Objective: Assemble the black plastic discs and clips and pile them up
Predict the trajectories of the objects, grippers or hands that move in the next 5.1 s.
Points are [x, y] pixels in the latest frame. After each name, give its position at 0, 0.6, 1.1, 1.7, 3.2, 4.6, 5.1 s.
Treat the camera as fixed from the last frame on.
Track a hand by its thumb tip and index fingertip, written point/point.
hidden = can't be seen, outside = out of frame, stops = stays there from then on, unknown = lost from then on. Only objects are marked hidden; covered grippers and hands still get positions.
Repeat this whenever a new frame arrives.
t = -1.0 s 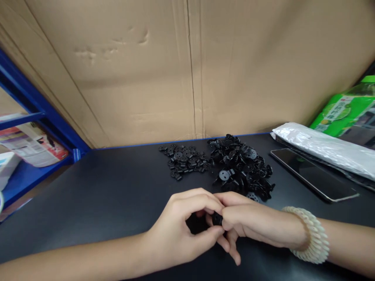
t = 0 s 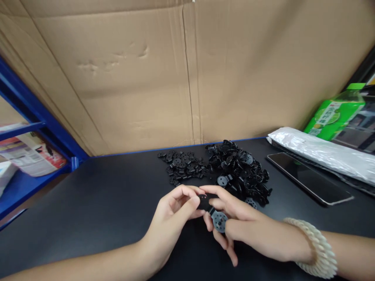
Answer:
black plastic disc clip: [212, 212] [246, 135] hidden hidden hidden hidden hidden
black plastic disc clip: hidden hidden hidden [172, 186] [211, 223] hidden hidden
left hand: [202, 195]/[199, 206] [210, 211]/[207, 214] [199, 210]/[204, 207] [175, 188]/[177, 180] [214, 230]/[220, 220] [201, 202]/[199, 198] [200, 213]/[207, 214]
right hand: [226, 235]/[197, 194] [247, 137]/[238, 134] [251, 150]/[239, 146] [227, 212]/[217, 215] [218, 235]/[203, 228] [244, 171]/[238, 156] [252, 160]/[241, 141]

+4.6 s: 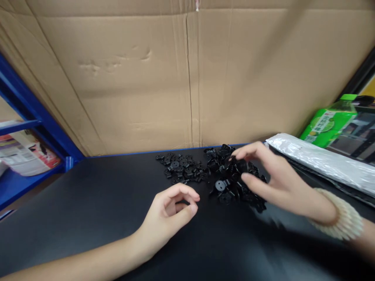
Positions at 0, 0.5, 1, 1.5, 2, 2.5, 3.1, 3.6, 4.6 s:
black plastic disc clip: hidden hidden hidden hidden hidden hidden [207, 222] [207, 215] [212, 230]
left hand: [199, 208]/[197, 203] [198, 219]/[205, 220] [205, 216]/[206, 180] [196, 206]/[199, 177] [177, 188]/[182, 178] [183, 179]/[189, 180] [203, 233]/[206, 238] [213, 230]/[215, 207] [210, 242]/[220, 228]
right hand: [243, 176]/[237, 161] [251, 166]/[240, 147] [258, 215]/[242, 207] [269, 204]/[260, 207] [222, 277]/outside unknown

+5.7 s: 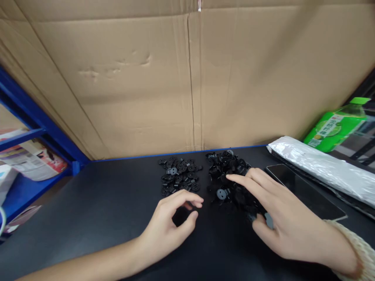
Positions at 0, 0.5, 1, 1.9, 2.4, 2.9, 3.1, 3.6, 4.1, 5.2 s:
black plastic disc clip: hidden hidden hidden [210, 239] [212, 244] [213, 245] [213, 248] [212, 250] [216, 244] hidden
left hand: [194, 213]/[203, 207] [171, 194]/[165, 191] [169, 187]/[168, 185] [207, 246]/[211, 236] [211, 252]/[219, 237] [214, 255]/[224, 239] [214, 255]/[225, 241] [210, 258]/[222, 244] [206, 247]/[216, 237] [196, 238]/[210, 241]
right hand: [258, 213]/[228, 182] [239, 274]/[214, 278] [226, 269]/outside [210, 240]/[206, 232] [214, 252]/[205, 237] [220, 265]/[202, 241] [220, 268]/[201, 245] [220, 269]/[201, 250] [224, 264]/[200, 238] [265, 185]/[262, 189]

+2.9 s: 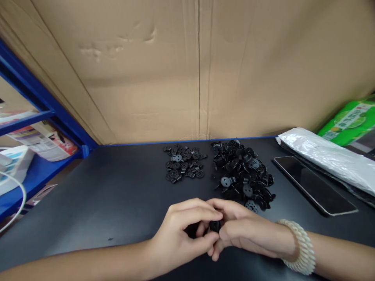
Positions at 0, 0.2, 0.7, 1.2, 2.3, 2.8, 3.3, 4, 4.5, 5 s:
black plastic disc clip: hidden hidden hidden hidden hidden hidden [196, 193] [214, 226] [216, 231] [214, 237]
left hand: [216, 235]/[227, 221] [216, 235]/[227, 223] [212, 238]/[225, 226] [208, 227]/[219, 219] [199, 219]/[213, 223] [182, 182]/[177, 173] [196, 204]/[199, 185] [216, 239]/[221, 218] [214, 238]/[226, 227] [211, 241]/[224, 234]
right hand: [222, 244]/[205, 222] [222, 247]/[204, 225] [222, 247]/[204, 229] [226, 243]/[203, 219] [274, 172]/[270, 176] [218, 250]/[222, 273] [216, 222]/[212, 227] [213, 229]/[212, 229] [223, 249]/[206, 234] [224, 250]/[204, 237]

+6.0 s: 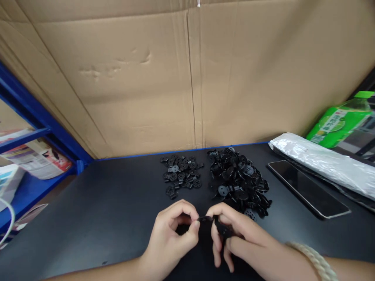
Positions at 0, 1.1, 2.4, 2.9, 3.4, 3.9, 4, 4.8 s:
black plastic disc clip: [171, 192] hidden hidden [177, 225] [213, 229] [214, 233] [214, 234] [215, 239]
left hand: [196, 221]/[199, 227] [175, 192]/[169, 189] [194, 219]/[192, 204] [172, 231]/[176, 223] [215, 240]/[219, 222] [222, 248]/[220, 228] [222, 248]/[221, 228] [219, 248]/[225, 236]
right hand: [226, 248]/[208, 232] [229, 263]/[211, 269] [218, 241]/[208, 228] [216, 242]/[210, 238] [212, 225]/[214, 235] [216, 241]/[206, 237] [218, 247]/[206, 237] [225, 255]/[209, 242]

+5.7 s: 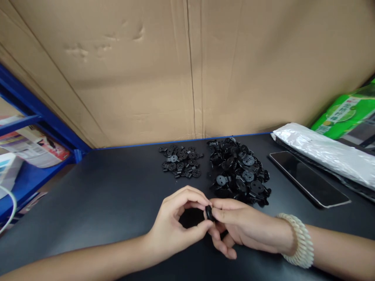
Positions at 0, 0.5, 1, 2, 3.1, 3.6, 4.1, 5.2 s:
black plastic disc clip: [209, 214] [214, 231] [215, 224] hidden hidden hidden hidden hidden
black plastic disc clip: hidden hidden hidden hidden [210, 221] [205, 219] [211, 241] [212, 218]
left hand: [210, 221]/[211, 209] [213, 235]/[221, 236] [208, 230]/[213, 232] [193, 212]/[204, 204] [203, 224]/[203, 232] [205, 228]/[207, 216] [216, 246]/[220, 243] [206, 221]/[212, 217]
right hand: [208, 209]/[208, 219] [219, 242]/[209, 231] [214, 240]/[203, 227] [241, 200]/[230, 198] [208, 239]/[203, 228] [208, 221]/[208, 227] [218, 253]/[202, 239] [212, 238]/[201, 224]

